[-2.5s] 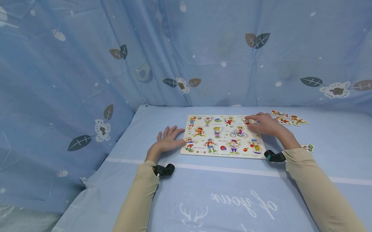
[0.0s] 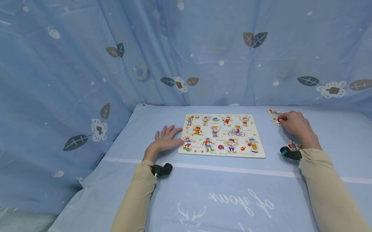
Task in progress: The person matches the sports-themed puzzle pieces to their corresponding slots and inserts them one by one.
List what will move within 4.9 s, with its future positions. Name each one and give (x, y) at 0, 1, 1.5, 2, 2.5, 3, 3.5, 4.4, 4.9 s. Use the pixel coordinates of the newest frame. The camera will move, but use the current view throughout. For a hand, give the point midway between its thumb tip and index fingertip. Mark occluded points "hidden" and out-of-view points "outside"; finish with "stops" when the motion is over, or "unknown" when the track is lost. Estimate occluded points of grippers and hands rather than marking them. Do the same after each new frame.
soccer player puzzle piece: (278, 121) (275, 117) (269, 116) (265, 116) (258, 118) (252, 120) (247, 120) (228, 120) (227, 121)
right hand: (280, 121) (276, 117) (269, 116) (265, 116) (258, 117) (251, 120) (247, 118) (228, 119) (227, 119)

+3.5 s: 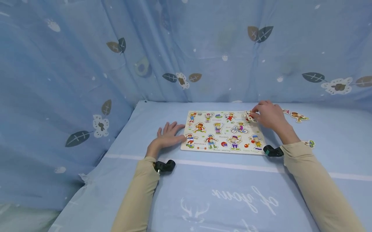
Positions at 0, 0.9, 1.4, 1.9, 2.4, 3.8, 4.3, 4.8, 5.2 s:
soccer player puzzle piece: (251, 117) (231, 118) stops
right hand: (251, 115) (231, 116) (230, 116) (230, 115) (229, 116) (257, 120) (281, 128) (298, 136) (303, 140)

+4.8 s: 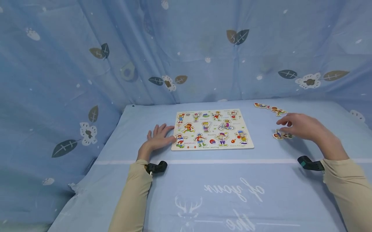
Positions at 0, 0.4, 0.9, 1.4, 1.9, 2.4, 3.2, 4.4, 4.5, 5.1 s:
skateboarder puzzle piece: (283, 135) (283, 135) (281, 135) (281, 135) (282, 133) (278, 132) (271, 132) (247, 130) (245, 129) (228, 127)
right hand: (278, 129) (283, 132) (282, 136) (281, 136) (280, 134) (277, 133) (270, 132) (246, 131) (245, 131) (226, 128)

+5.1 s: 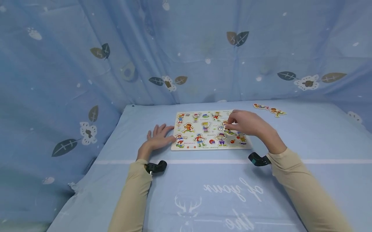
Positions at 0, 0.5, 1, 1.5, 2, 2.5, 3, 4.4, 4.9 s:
skateboarder puzzle piece: (228, 128) (207, 129) (190, 133) (182, 137) (180, 139) stops
right hand: (226, 129) (204, 130) (187, 135) (180, 137) (178, 140) (178, 140) (181, 134) (240, 109) (262, 109)

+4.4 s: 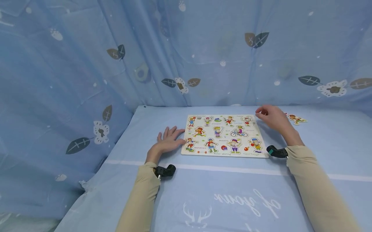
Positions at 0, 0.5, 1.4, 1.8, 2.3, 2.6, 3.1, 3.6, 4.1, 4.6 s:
runner puzzle piece: (297, 119) (297, 119) (297, 119) (297, 119) (296, 119) (295, 118) (292, 116) (285, 113) (276, 111) (262, 109)
right hand: (255, 114) (280, 115) (299, 119) (299, 119) (299, 120) (298, 120) (296, 118) (289, 116) (278, 113) (264, 110)

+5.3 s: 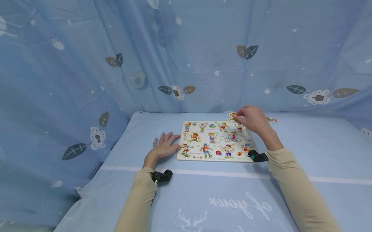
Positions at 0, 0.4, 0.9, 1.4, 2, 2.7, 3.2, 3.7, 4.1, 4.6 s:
runner puzzle piece: (234, 117) (221, 121) (209, 123) (197, 134) (195, 136) stops
right hand: (234, 118) (220, 121) (210, 124) (199, 134) (195, 137) (194, 136) (196, 138) (193, 139) (194, 138) (201, 131)

